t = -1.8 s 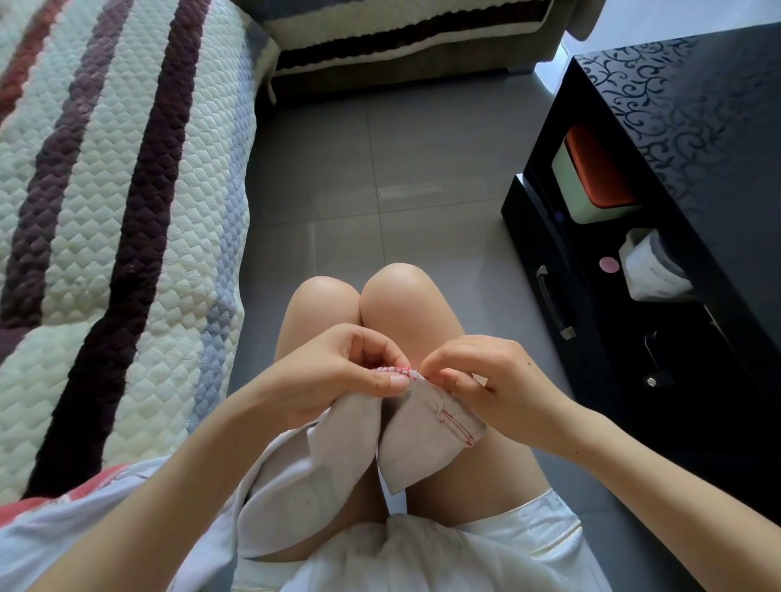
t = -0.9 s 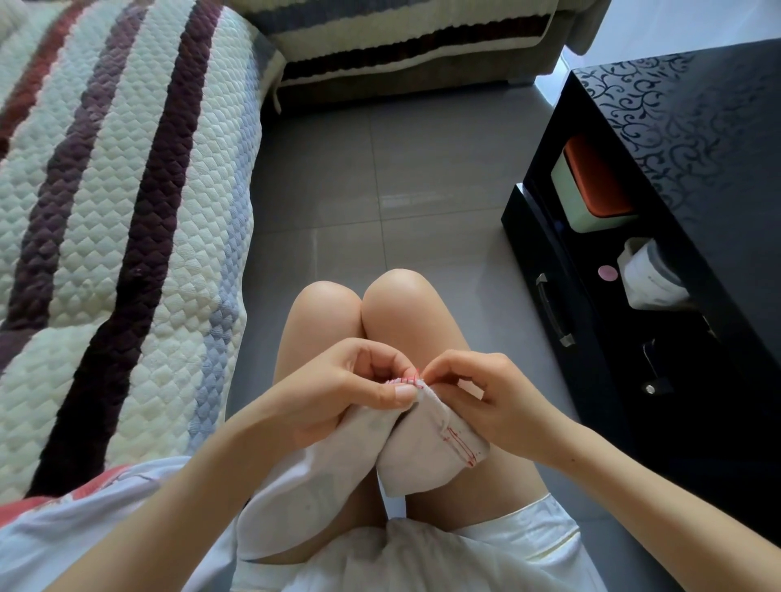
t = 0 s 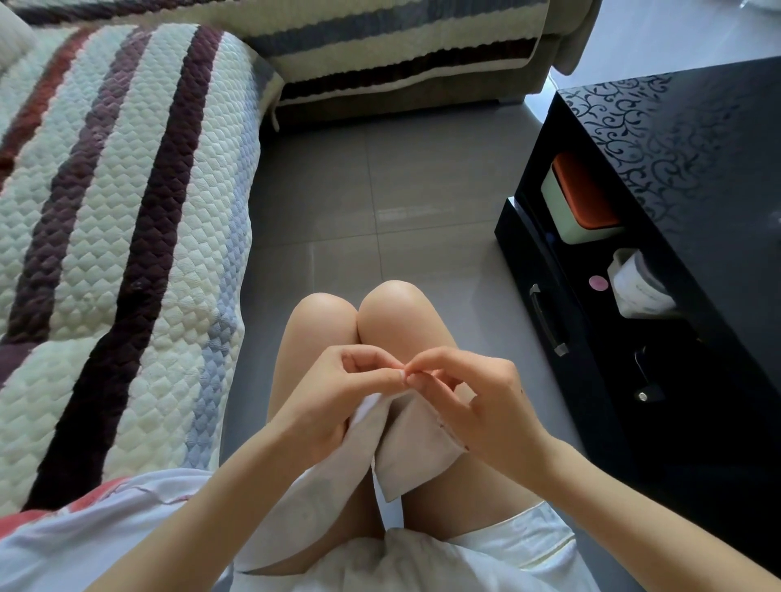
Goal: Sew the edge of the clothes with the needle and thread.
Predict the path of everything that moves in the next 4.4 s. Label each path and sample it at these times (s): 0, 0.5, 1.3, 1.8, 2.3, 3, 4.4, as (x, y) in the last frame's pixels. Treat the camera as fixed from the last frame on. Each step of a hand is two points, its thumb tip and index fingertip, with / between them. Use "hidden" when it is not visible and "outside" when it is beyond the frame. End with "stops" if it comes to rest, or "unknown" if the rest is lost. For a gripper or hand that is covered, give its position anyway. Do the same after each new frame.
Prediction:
white garment with red stitching: (345, 470) (342, 476) (342, 458) (341, 449) (342, 461) (329, 468) (341, 424)
sewing needle with red thread: hidden hidden (447, 322) (410, 337) (424, 305) (489, 116) (419, 264)
left hand: (425, 382)/(417, 379) (423, 377)/(422, 386) (398, 330)/(397, 348) (404, 327)/(405, 340) (428, 379)/(412, 377) (417, 382)/(403, 387) (409, 317)/(423, 317)
right hand: (407, 368)/(399, 367) (415, 376)/(406, 385) (450, 312)/(443, 322) (418, 341)/(414, 349) (418, 310)/(424, 318) (477, 133)/(484, 136) (418, 255)/(413, 257)

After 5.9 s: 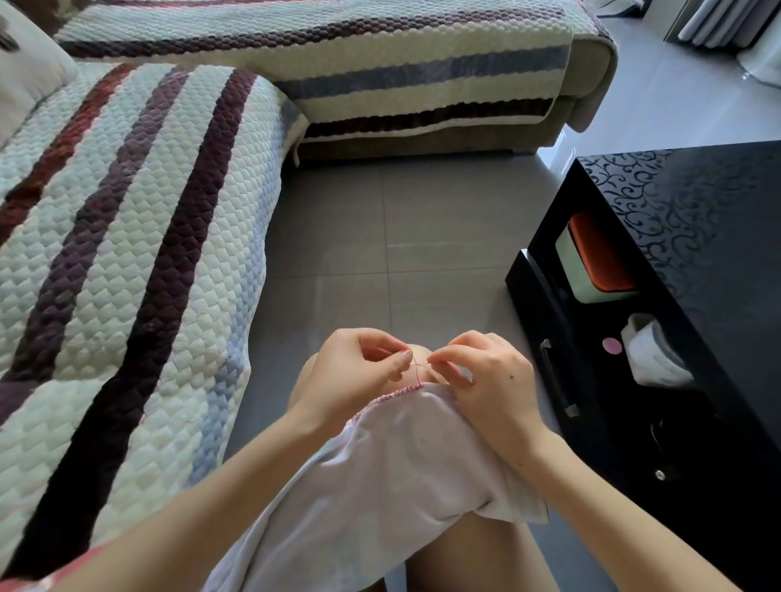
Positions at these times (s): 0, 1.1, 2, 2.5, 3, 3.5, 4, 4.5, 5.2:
white garment with red stitching: (366, 482) (360, 491) (354, 502) (358, 498) stops
sewing needle with red thread: (422, 364) (423, 383) (471, 393) (474, 402) (488, 413) (450, 389) (452, 399) (458, 431) (478, 437)
left hand: (416, 352)/(417, 355) (424, 387)/(423, 388) (412, 413)/(412, 410) (431, 415)/(419, 415) (418, 409)/(416, 413) (416, 411)/(420, 413) (433, 414)/(421, 416) (423, 407)/(416, 415) (424, 406)/(420, 416)
right hand: (432, 360)/(430, 366) (429, 370)/(423, 371) (464, 393)/(456, 392) (466, 403)/(455, 405) (494, 420)/(474, 416) (443, 410)/(430, 414) (433, 418)/(434, 426) (459, 438)/(466, 454) (474, 467)/(482, 480)

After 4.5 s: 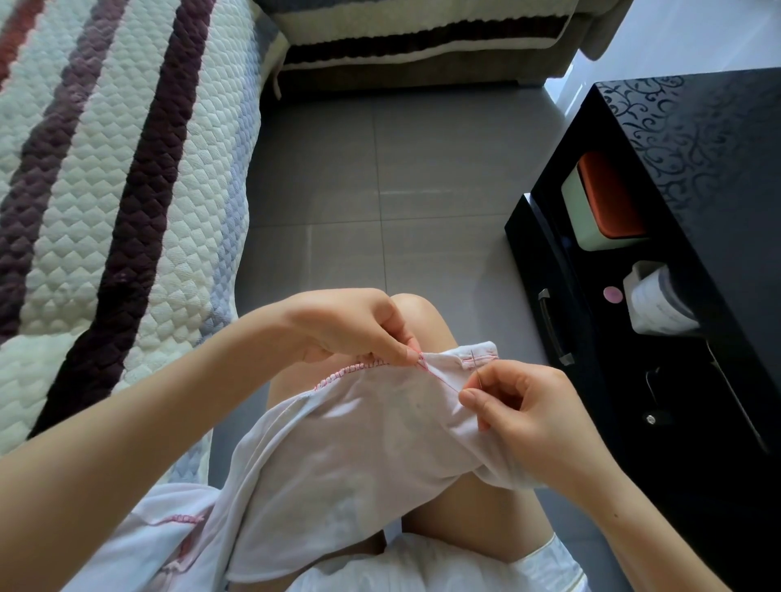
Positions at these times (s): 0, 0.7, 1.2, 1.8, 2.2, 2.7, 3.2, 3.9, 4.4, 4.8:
sewing needle with red thread: (459, 386) (481, 392) (436, 349) (447, 345) (440, 351) (431, 359) (438, 357) hidden hidden hidden
left hand: (422, 361)/(414, 370) (423, 360)/(418, 371) (424, 362)/(414, 371) (437, 366)/(421, 370) (429, 359)/(418, 367) (430, 352)/(403, 371) (419, 342)/(397, 362) (418, 364)/(416, 373) (396, 348)/(397, 352) (417, 355)/(414, 346)
right hand: (460, 393)/(468, 410) (475, 421)/(484, 436) (427, 367)/(423, 362) (430, 365)/(427, 368) (443, 362)/(447, 377) (433, 386)/(444, 408) (435, 358)/(447, 385) (450, 352)/(438, 355) (443, 354)/(437, 354) (424, 343)/(407, 348)

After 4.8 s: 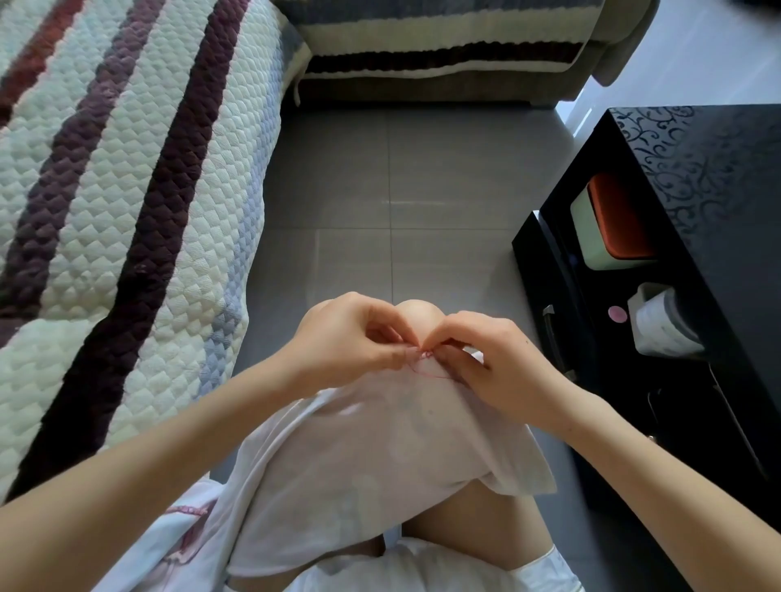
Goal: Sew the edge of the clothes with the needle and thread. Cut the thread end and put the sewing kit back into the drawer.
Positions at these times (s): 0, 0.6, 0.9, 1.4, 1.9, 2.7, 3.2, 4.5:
white garment with red stitching: (356, 458) (357, 465) (357, 466) (360, 464) (360, 465) (362, 464) (365, 463) (369, 467)
sewing needle with red thread: hidden (445, 343) (506, 331) (451, 387) (470, 413) (476, 415) (475, 438) (529, 431)
left hand: (433, 358)/(428, 349) (431, 354)/(423, 367) (426, 353)/(423, 361) (436, 361)/(431, 368) (436, 370)/(430, 373) (449, 390)/(443, 368) (446, 399)/(434, 359) (455, 358)/(446, 366)
right hand: (437, 348)/(421, 352) (442, 346)/(443, 347) (493, 337)/(486, 356) (449, 390)/(454, 409) (463, 421)/(469, 438) (469, 422)/(472, 437) (472, 448)/(477, 462) (518, 451)/(530, 466)

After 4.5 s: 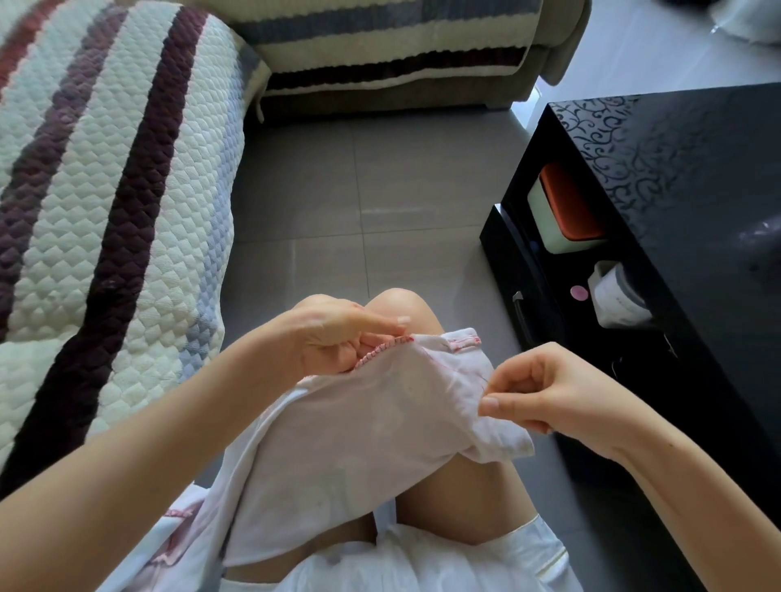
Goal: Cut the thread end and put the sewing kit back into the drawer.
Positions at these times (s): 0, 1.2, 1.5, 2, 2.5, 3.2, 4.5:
white garment with red stitching: (344, 446) (394, 442) (409, 388) stops
sewing needle with red thread: (483, 391) (563, 365) (586, 280) (716, 258) (681, 182) (602, 115) (573, 118)
orange thread snips: hidden outside outside outside outside (549, 310) (514, 293)
left hand: (414, 333)/(409, 344) (472, 330)/(476, 328) (569, 274)/(558, 295) (672, 279)/(690, 304) (645, 211)/(662, 227) (574, 154)/(588, 161) (554, 149)/(568, 155)
right hand: (475, 410)/(487, 422) (558, 375)/(559, 388) (610, 273)/(581, 284) (757, 277)/(733, 283) outside (506, 302)/(488, 301) (482, 284)/(467, 297)

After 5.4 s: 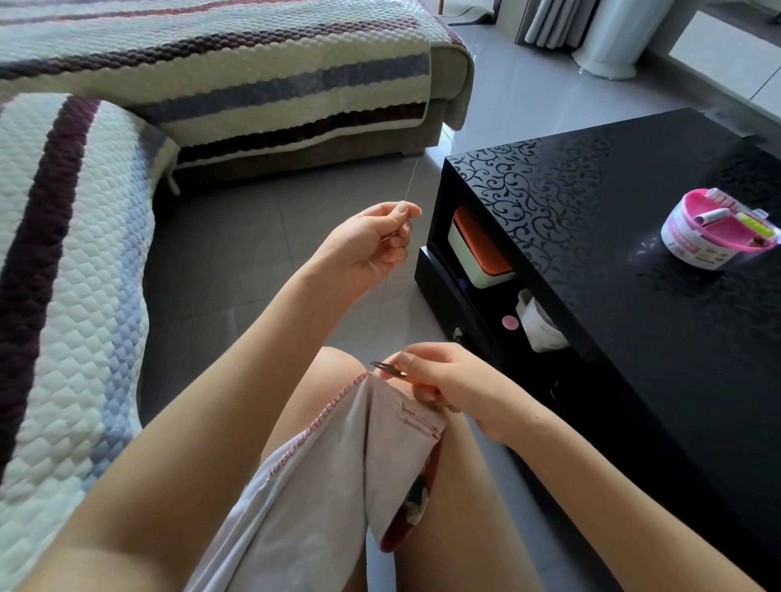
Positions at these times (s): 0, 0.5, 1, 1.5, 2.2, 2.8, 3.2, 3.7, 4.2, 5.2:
sewing needle with red thread: (410, 186) (401, 182) (397, 186) (387, 196) (335, 198) (575, 227) outside outside (767, 199) hidden
orange thread snips: (397, 371) (377, 367) (374, 368) (377, 364) (413, 320) (637, 221) outside outside outside (768, 201)
left hand: (404, 217)/(416, 216) (396, 215)/(407, 215) (393, 220)/(404, 219) (383, 227)/(393, 224) (344, 223)/(357, 221) (572, 235)/(577, 255) (664, 208)/(665, 225) (707, 165)/(711, 171) (714, 193)/(713, 196) (710, 195)/(715, 192)
right hand: (397, 354)/(384, 377) (377, 353)/(365, 372) (369, 352)/(364, 370) (371, 350)/(363, 366) (414, 312)/(403, 334) (577, 221)/(571, 227) outside outside outside/(776, 203) (755, 206)/(749, 213)

